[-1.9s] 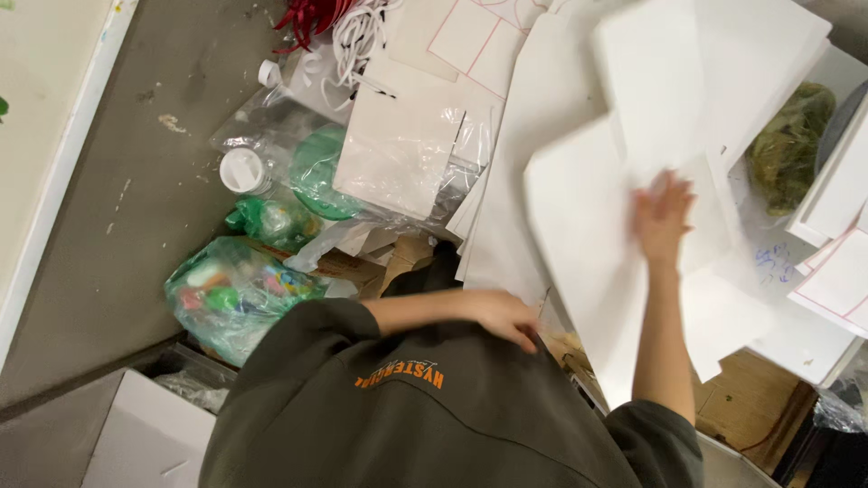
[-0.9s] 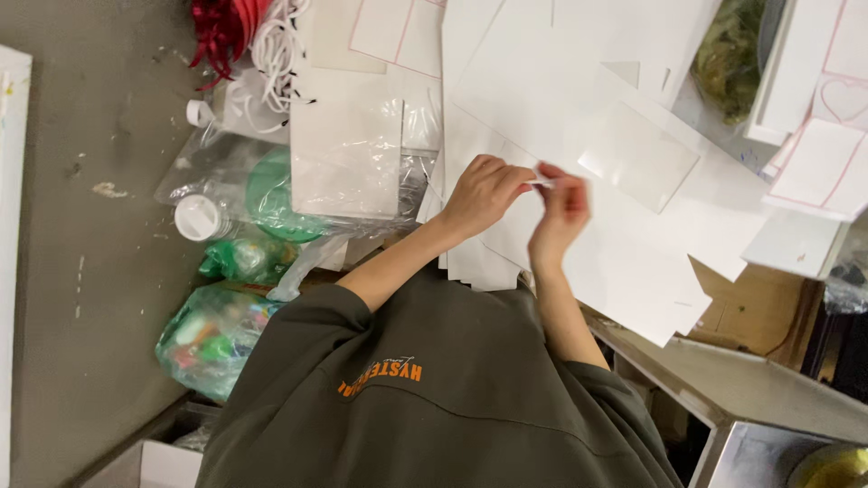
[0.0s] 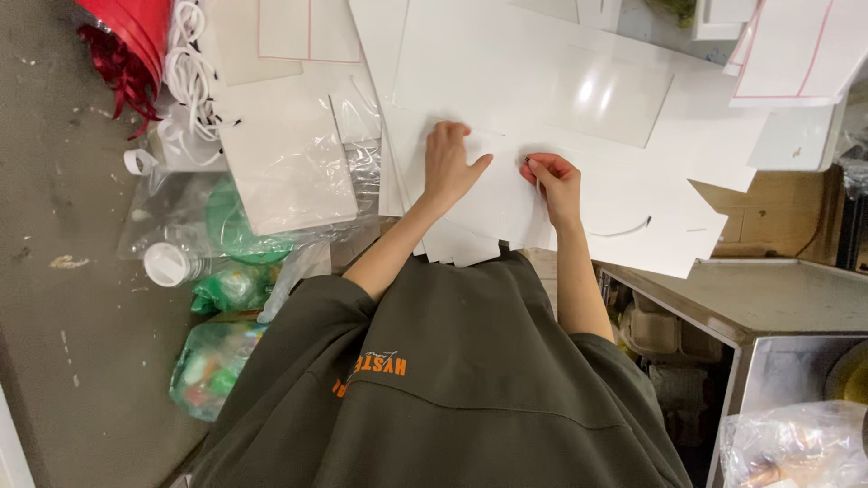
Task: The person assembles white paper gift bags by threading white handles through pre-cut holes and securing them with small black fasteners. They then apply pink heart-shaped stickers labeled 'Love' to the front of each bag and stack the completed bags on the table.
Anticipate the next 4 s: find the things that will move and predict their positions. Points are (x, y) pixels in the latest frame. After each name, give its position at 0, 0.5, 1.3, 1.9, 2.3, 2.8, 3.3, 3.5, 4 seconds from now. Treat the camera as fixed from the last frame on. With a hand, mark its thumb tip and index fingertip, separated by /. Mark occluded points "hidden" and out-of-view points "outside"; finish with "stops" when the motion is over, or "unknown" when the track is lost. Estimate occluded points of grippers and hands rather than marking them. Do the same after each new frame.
white paper bag blank with window: (570, 129) (578, 140) (592, 128) (587, 121) (582, 121) (573, 119) (601, 119) stops
white cord handle with black tips: (597, 232) (594, 233) (599, 229) (606, 227) (607, 209) (643, 158) (571, 180) (582, 154) (576, 144)
left hand: (490, 155)/(468, 133) (506, 142)/(499, 137) (516, 149)/(541, 161) (535, 155)/(555, 165) (535, 147)/(555, 153) (510, 160)/(524, 162) (505, 158)/(519, 152) (507, 163)/(521, 155) (521, 174)/(534, 152)
right hand: (532, 161)/(530, 158) (536, 163)/(534, 162) (558, 158)/(573, 166) (549, 164)/(558, 166) (564, 156)/(560, 165) (709, 188)/(686, 208) (565, 206)/(573, 199) (547, 176)/(562, 179) (533, 179)/(552, 177)

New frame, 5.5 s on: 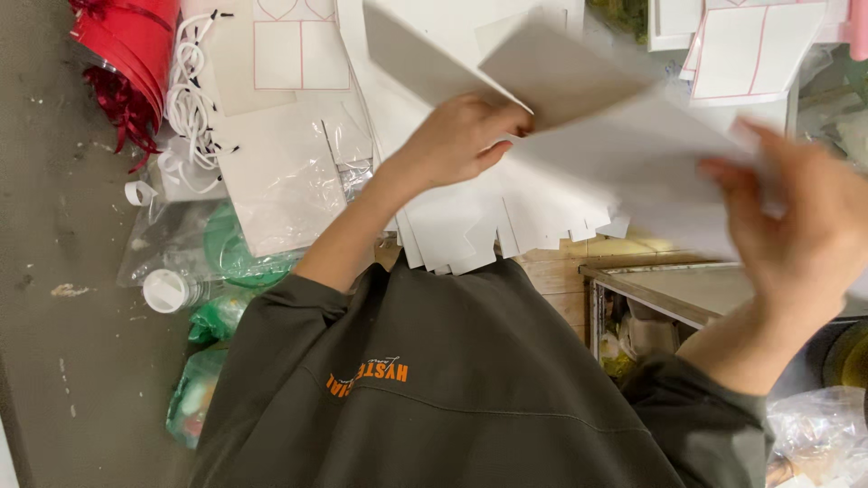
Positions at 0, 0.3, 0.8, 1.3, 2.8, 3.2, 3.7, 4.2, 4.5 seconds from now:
white paper bag blank with window: (610, 142) (529, 149) (506, 110) (508, 105) (554, 117) (557, 118) (549, 117) (535, 129) (540, 125)
white cord handle with black tips: hidden hidden (201, 121) hidden (548, 165) (552, 163) (551, 167) (558, 141) (558, 159)
left hand: (504, 147)/(513, 131) (428, 98)/(432, 78) (248, 135)/(235, 119) (433, 126)/(426, 120) (450, 134)/(464, 146) (476, 139)/(489, 151) (472, 140)/(486, 149) (439, 147)/(452, 157) (448, 136)/(462, 144)
right hand: (704, 179)/(743, 147) (547, 70)/(564, 10) (463, 173)/(475, 114) (448, 154)/(447, 120) (477, 147)/(481, 148) (477, 155)/(486, 154) (488, 149)/(492, 159) (584, 152)/(587, 171) (617, 241)/(604, 251)

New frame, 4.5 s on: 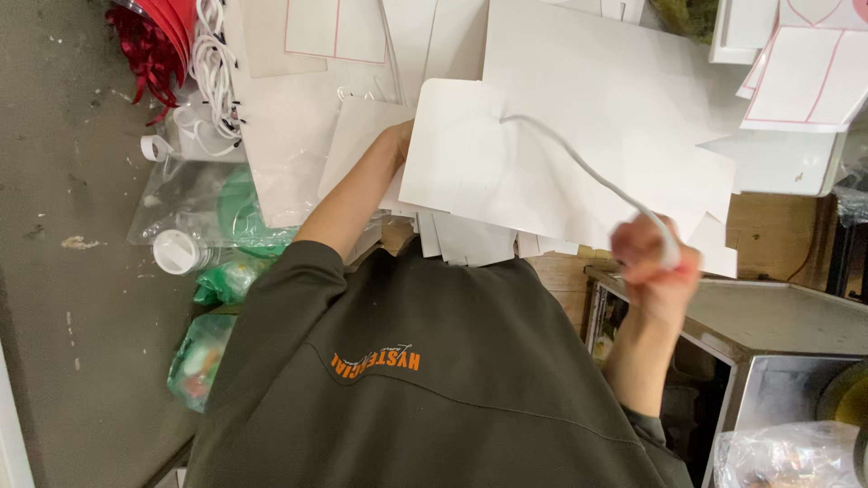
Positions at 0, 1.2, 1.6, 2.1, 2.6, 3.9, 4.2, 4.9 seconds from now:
white paper bag blank with window: (576, 129) (582, 130) (583, 124) (580, 123) (579, 126) (546, 92) (505, 96) (491, 87)
white cord handle with black tips: hidden hidden hidden hidden hidden outside (411, 18) (402, 35)
white cord handle with black tips: (597, 174) (560, 158) (567, 159) (572, 159) (570, 165) hidden hidden hidden
sheet of heart stickers: (821, 41) (821, 41) (821, 41) (821, 41) (821, 41) (821, 41) (821, 41) outside
left hand: (478, 128)/(491, 138) (485, 171)/(496, 172) (497, 181)/(509, 178) (485, 168)/(498, 163) (487, 172)/(502, 164) (391, 41)/(379, 13) (413, 75)/(373, 21) (460, 161)/(445, 105)
right hand: (648, 269)/(630, 275) (502, 197)/(505, 198) (505, 197)/(509, 190) (534, 174)/(531, 177) (522, 192)/(525, 182) outside (553, 84)/(591, 24) unknown

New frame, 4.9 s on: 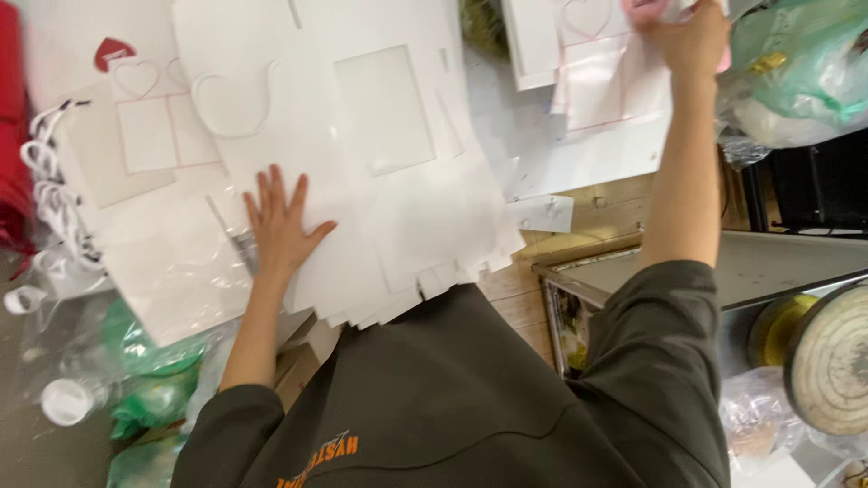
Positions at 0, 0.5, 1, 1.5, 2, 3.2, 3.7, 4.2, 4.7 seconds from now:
white paper bag blank with window: (346, 142) (346, 142) (346, 142) (346, 142) (346, 142) (346, 142) (346, 142) (346, 142) (312, 173)
white cord handle with black tips: (237, 133) (237, 133) (237, 133) (237, 133) (237, 133) hidden hidden hidden (196, 175)
sheet of heart stickers: (605, 70) (723, 7) (695, 59) outside outside stops
pink heart 'Love' sticker: (663, 18) (694, 19) (678, 27) (682, 5) hidden (381, 181) (384, 178) (378, 178) (341, 213)
stack of white paper bag blanks: (468, 224) (468, 224) (468, 224) (468, 224) (468, 224) (468, 224) (468, 224) (468, 224) (434, 106)
left hand: (336, 223)/(303, 177) (601, 118)/(607, 80) (654, 64)/(660, 47) (649, 26)/(647, 23) outside (368, 212)/(363, 202) (406, 200)/(369, 165) (381, 217)/(363, 172) (341, 228)/(301, 218)

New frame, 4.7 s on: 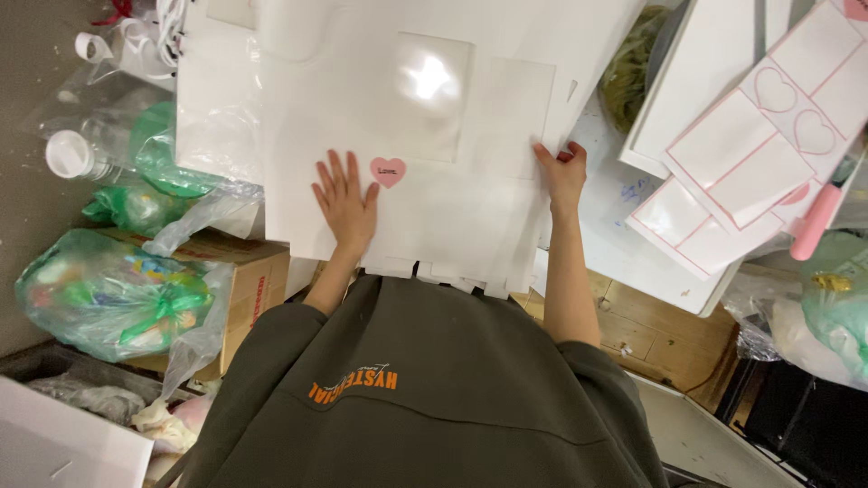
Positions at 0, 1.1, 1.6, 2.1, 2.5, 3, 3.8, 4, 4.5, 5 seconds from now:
white paper bag blank with window: (387, 122) (389, 107) (352, 78) (365, 100) (352, 75) (421, 75) hidden hidden hidden hidden
white cord handle with black tips: (292, 57) (289, 66) (264, 58) (274, 47) (237, 9) (411, 19) hidden hidden hidden hidden
pink heart 'Love' sticker: (388, 171) (396, 172) (384, 161) (384, 160) (367, 130) hidden hidden hidden hidden hidden
stack of white paper bag blanks: (522, 136) (521, 140) (475, 78) (494, 106) (658, 182) (661, 223) (452, 105) (483, 78) (467, 87) (467, 87)
white paper bag blank with window: hidden hidden hidden hidden hidden hidden (460, 97) (491, 70) (479, 82) (479, 82)
left hand: (379, 184)/(352, 152) (329, 162)/(270, 138) (335, 151)/(282, 130) (322, 145)/(272, 122) (299, 116)/(246, 84) (398, 98)/(366, 57) (328, 72)/(313, 31) (374, 53)/(351, 29) (341, 92)/(313, 52) outside
right hand: (535, 143)/(569, 141) (531, 131)/(566, 122) (453, 136)/(474, 102) (478, 140)/(482, 131) (750, 253)/(802, 243) (819, 352)/outside (576, 123)/(598, 90) (572, 117)/(608, 87) (507, 150)/(547, 122) (499, 156)/(528, 132)

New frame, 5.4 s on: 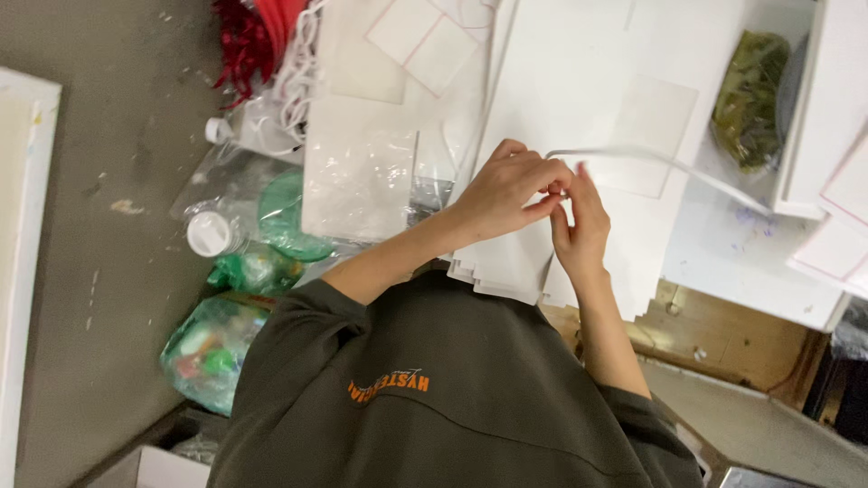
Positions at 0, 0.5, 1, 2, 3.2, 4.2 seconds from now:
white paper bag blank with window: (597, 122) (597, 122) (597, 121) (620, 216) (635, 224) (637, 228)
white cord handle with black tips: (651, 157) (614, 224) (548, 206) (602, 268) (622, 284) (594, 263)
left hand: (555, 191)/(552, 183) (578, 267)/(597, 228) (582, 58)/outside (582, 134)/(579, 157) (578, 179)/(588, 183) (580, 199)/(603, 181)
right hand: (552, 201)/(569, 167) (661, 174)/(648, 171) (577, 153)/(577, 153) (590, 184)/(592, 182) (578, 217)/(592, 222) (578, 312)/(584, 306)

